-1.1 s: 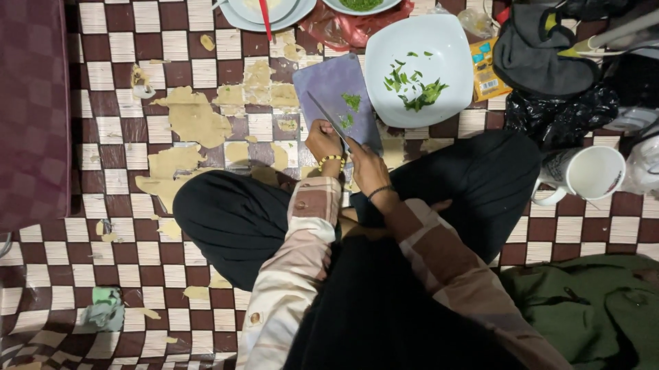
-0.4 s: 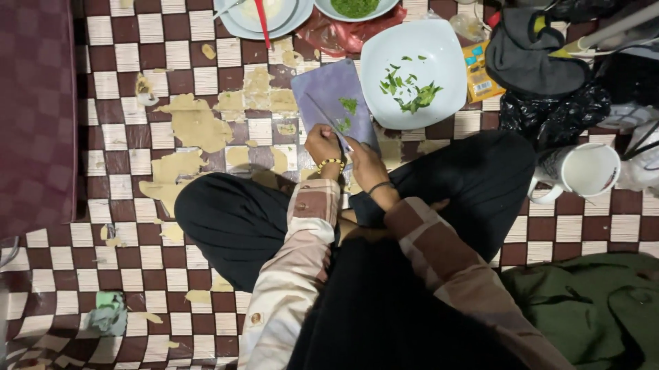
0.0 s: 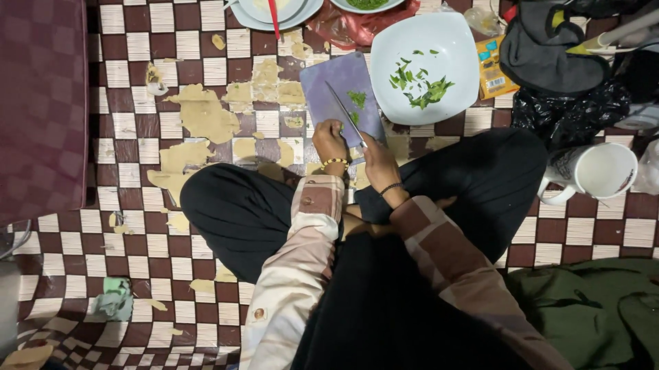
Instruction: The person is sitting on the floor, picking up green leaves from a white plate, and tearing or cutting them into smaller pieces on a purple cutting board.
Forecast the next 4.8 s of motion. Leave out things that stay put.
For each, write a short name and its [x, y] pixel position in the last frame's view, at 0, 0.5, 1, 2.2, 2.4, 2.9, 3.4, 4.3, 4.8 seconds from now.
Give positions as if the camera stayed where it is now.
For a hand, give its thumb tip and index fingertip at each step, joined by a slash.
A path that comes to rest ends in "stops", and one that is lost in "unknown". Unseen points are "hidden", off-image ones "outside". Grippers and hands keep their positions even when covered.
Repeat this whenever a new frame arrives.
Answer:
left hand: [338, 126]/[339, 126] [341, 127]/[338, 124] [340, 129]/[339, 126] [332, 128]/[336, 128] [331, 127]/[335, 128] [330, 127]/[334, 128] [332, 125]/[331, 124] [341, 128]/[335, 122] [322, 126]/[318, 123]

